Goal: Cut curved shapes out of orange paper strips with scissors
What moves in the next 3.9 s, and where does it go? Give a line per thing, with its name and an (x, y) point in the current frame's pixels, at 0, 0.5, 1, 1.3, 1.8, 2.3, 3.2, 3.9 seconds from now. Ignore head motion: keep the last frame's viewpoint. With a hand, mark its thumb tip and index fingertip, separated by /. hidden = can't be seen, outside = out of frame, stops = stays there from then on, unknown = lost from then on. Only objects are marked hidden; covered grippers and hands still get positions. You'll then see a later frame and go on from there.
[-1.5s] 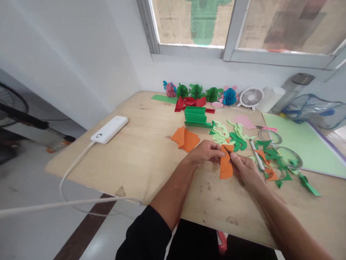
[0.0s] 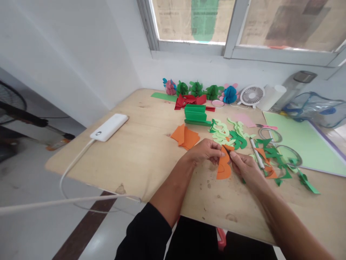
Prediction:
orange paper strip with curved outline: (224, 164) (224, 165) (227, 161) (227, 160) (228, 161) (230, 160) (229, 155) (215, 133)
small snip scissors: (229, 153) (229, 153) (234, 151) (238, 150) (239, 151) (241, 151) (242, 149) (229, 153)
left hand: (228, 157)/(222, 157) (228, 157)/(222, 157) (230, 150)/(222, 152) (231, 151)/(223, 152) (232, 153)/(224, 154) (232, 155)/(225, 155) (231, 154)/(224, 157) (215, 132)/(210, 138)

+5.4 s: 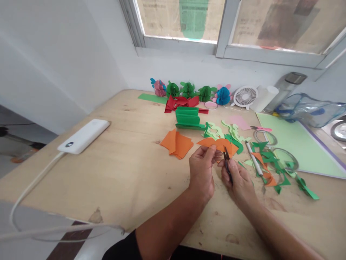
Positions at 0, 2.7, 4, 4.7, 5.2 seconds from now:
orange paper strip with curved outline: (218, 145) (219, 146) (215, 143) (230, 153) (230, 157)
small snip scissors: (227, 162) (227, 159) hidden (251, 153) (251, 155)
left hand: (216, 146)/(214, 154) (218, 147)/(214, 154) (216, 144)/(211, 150) (231, 156)/(227, 162) (229, 155)/(226, 155)

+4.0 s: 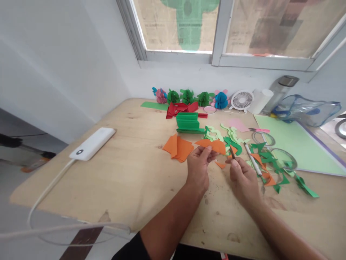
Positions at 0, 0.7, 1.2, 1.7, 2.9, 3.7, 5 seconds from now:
orange paper strip with curved outline: (213, 145) (227, 154) (228, 157) (225, 171) (225, 154) (220, 146) (220, 147)
small snip scissors: hidden (247, 153) (247, 154) (236, 165) (245, 156) (227, 163) (226, 161)
left hand: (213, 145)/(209, 152) (228, 156)/(225, 163) (227, 156)/(224, 156) (223, 167)/(223, 168) (220, 155)/(217, 158) (219, 149)/(218, 152) (219, 149)/(218, 152)

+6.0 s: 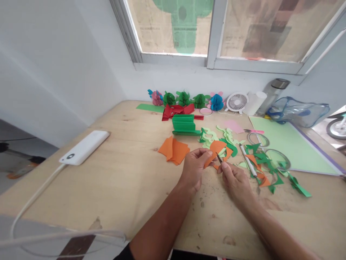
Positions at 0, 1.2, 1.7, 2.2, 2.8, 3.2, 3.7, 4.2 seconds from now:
orange paper strip with curved outline: (215, 149) (217, 150) (217, 151) (219, 152) (218, 152) (219, 153) stops
left hand: (214, 152)/(212, 154) (217, 153)/(214, 156) (217, 154)/(214, 157) (219, 154)/(217, 158) (218, 153)/(216, 159) (219, 153)/(218, 160) (220, 156)/(218, 159) (220, 157)/(218, 159)

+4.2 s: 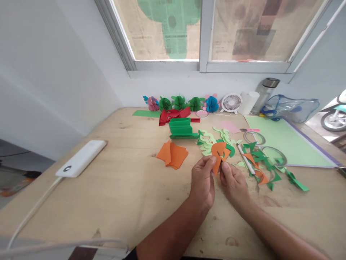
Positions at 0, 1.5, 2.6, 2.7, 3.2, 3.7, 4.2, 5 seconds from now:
left hand: (217, 158)/(215, 160) (218, 159)/(217, 161) (211, 154)/(210, 159) stops

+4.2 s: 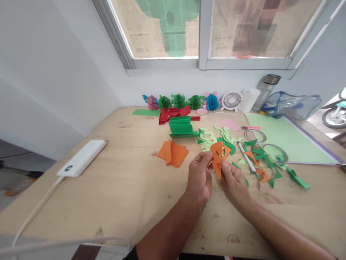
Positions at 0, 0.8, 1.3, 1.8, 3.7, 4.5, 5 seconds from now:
small snip scissors: (222, 160) (222, 161) (222, 160) (221, 160) hidden (234, 160) (232, 165)
left hand: (214, 153)/(211, 158) (213, 153)/(211, 157) (214, 153)/(210, 157) (213, 154)/(210, 157) (213, 153)/(209, 157) (220, 158)/(221, 161) (218, 158)/(219, 161)

